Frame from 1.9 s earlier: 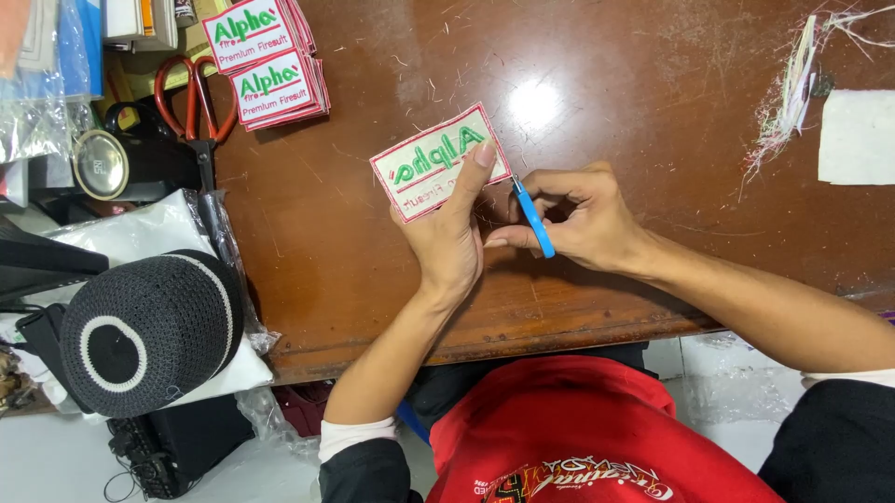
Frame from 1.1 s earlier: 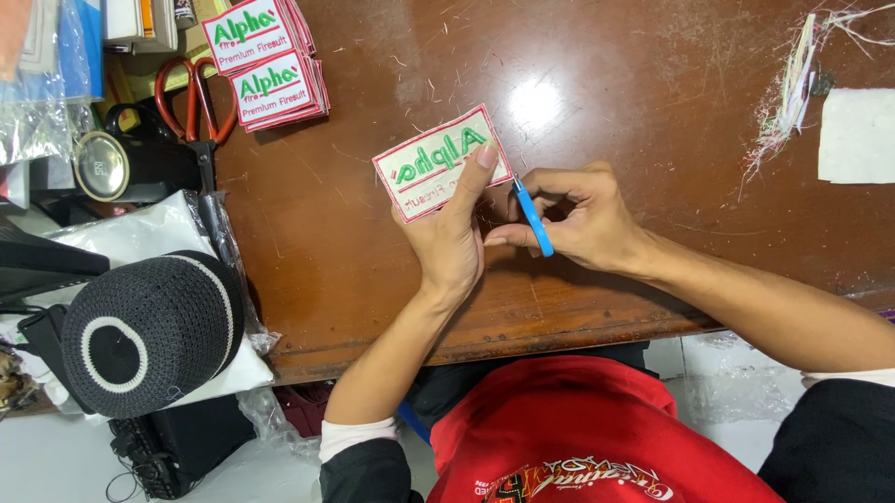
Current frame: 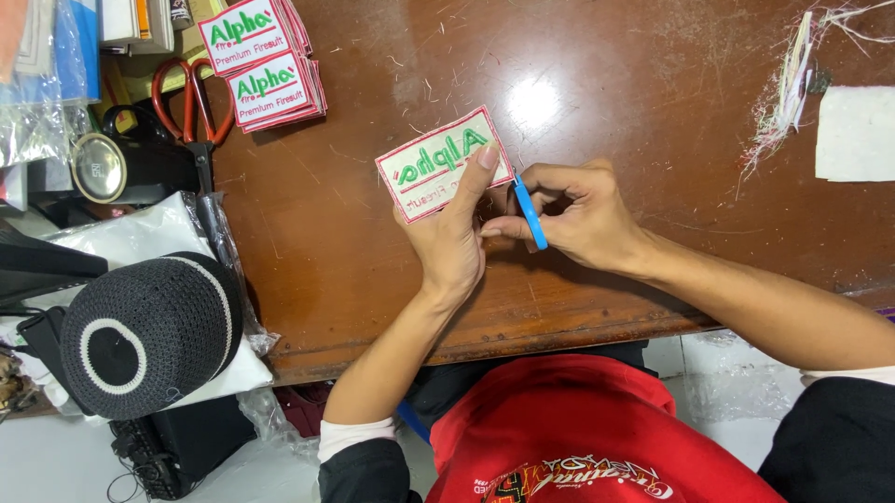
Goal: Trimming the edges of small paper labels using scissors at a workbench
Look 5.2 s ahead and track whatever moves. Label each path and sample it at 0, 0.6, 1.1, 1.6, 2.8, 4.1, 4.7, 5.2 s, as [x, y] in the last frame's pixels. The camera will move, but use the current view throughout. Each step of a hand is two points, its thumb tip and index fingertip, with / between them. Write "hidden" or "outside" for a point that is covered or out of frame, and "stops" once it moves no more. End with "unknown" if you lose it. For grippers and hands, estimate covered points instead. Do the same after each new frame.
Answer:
white Alpha label with red border: [445, 163] [449, 167] [421, 160] [421, 163] stops
left hand: [498, 153]/[464, 139] [505, 155]/[473, 143] [479, 142]/[440, 130] [487, 140]/[454, 136] [480, 141]/[454, 143] [488, 142]/[458, 141] stops
right hand: [491, 223]/[513, 216] [489, 219]/[510, 209] [488, 238]/[506, 226] [488, 236]/[508, 227] [487, 237]/[507, 226] [483, 221]/[510, 212] [482, 217]/[514, 207] [492, 208]/[524, 202]

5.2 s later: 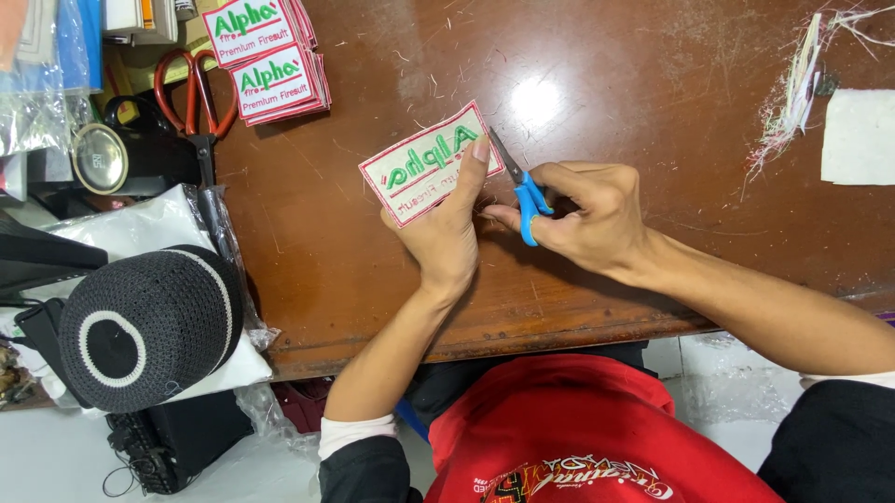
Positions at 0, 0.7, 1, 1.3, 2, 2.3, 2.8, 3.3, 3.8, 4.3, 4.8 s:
white Alpha label with red border: [431, 162] [434, 163] [434, 164] [431, 164] [437, 159] [473, 167] [441, 151] [490, 153] [445, 141] [419, 133] [424, 133]
small blue-handled scissors: [523, 184] [523, 184] [523, 184] [526, 176] [586, 127] [613, 98] [563, 134] [601, 98] [583, 113] [545, 141] [543, 139]
left hand: [496, 139]/[465, 134] [496, 139]/[465, 138] [493, 138]/[467, 140] [483, 138]/[456, 135] [489, 146]/[454, 131] [516, 161]/[504, 146] [487, 143]/[467, 124] [528, 160]/[516, 142] [489, 140]/[471, 122] [465, 131]/[451, 115] [470, 133]/[457, 118]
right hand: [498, 205]/[530, 200] [514, 196]/[528, 196] [509, 198]/[529, 198] [497, 195]/[530, 192] [519, 157]/[539, 156] [542, 138]/[572, 116] [526, 192]/[547, 169] [543, 153]/[568, 121] [537, 162]/[571, 135] [543, 154]/[569, 133] [575, 145]/[573, 129]

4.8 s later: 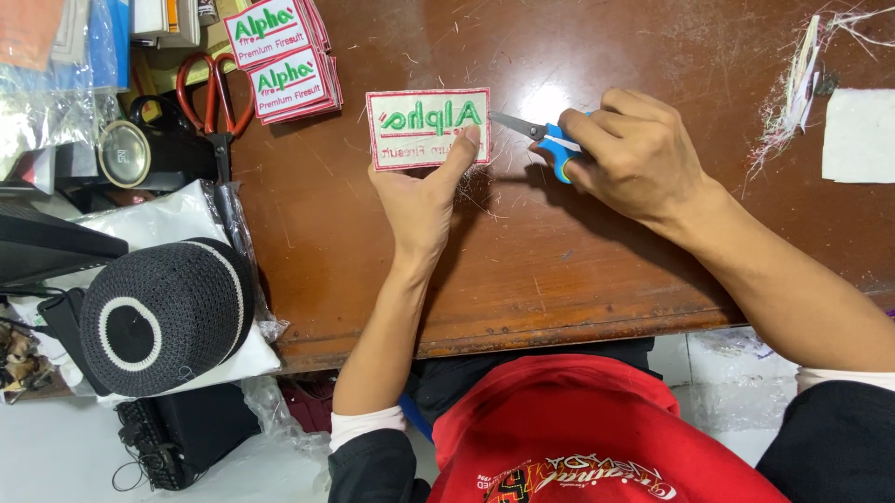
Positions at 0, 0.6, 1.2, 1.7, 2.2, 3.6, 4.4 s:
white Alpha label with red border: [429, 129] [428, 128] [427, 125] [491, 145] [451, 125] [490, 177] [492, 181]
small blue-handled scissors: [545, 137] [546, 136] [567, 110] [551, 169] [529, 155] [581, 83] [556, 105]
left hand: [473, 128]/[461, 114] [471, 129]/[460, 115] [470, 131]/[457, 115] [529, 153]/[532, 130] [486, 146]/[495, 94] [465, 130]/[486, 117] [524, 181]/[512, 146]
right hand: [576, 144]/[574, 127] [594, 129]/[584, 128] [538, 148]/[573, 105] [518, 214]/[591, 185] [537, 200]/[530, 154] [556, 149]/[576, 106] [532, 160]/[555, 113]

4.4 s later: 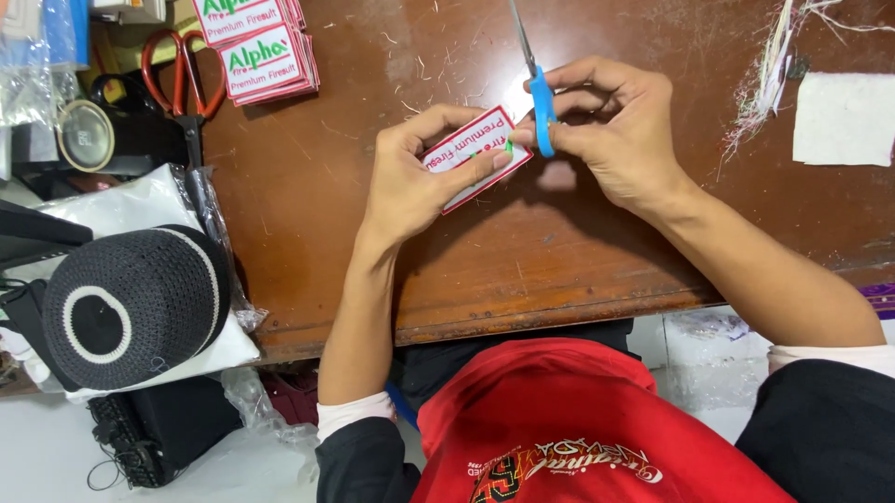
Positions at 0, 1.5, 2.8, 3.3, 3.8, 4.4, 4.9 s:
white Alpha label with red border: [473, 159] [402, 148] [401, 149] [409, 142] [471, 132] [446, 165] [410, 153]
small blue-handled scissors: [537, 81] [499, 159] [496, 160] [507, 137] [552, 92] [513, 130] [505, 161]
left hand: [505, 158]/[493, 123] [430, 126]/[412, 159] [428, 126]/[408, 156] [429, 118]/[428, 137] [488, 132]/[499, 106] [471, 156]/[472, 152] [438, 138]/[428, 139]
right hand: [513, 138]/[536, 90] [513, 218]/[506, 175] [503, 220]/[499, 175] [507, 197]/[510, 153] [528, 157]/[547, 108] [504, 189]/[513, 139] [514, 212]/[503, 167]

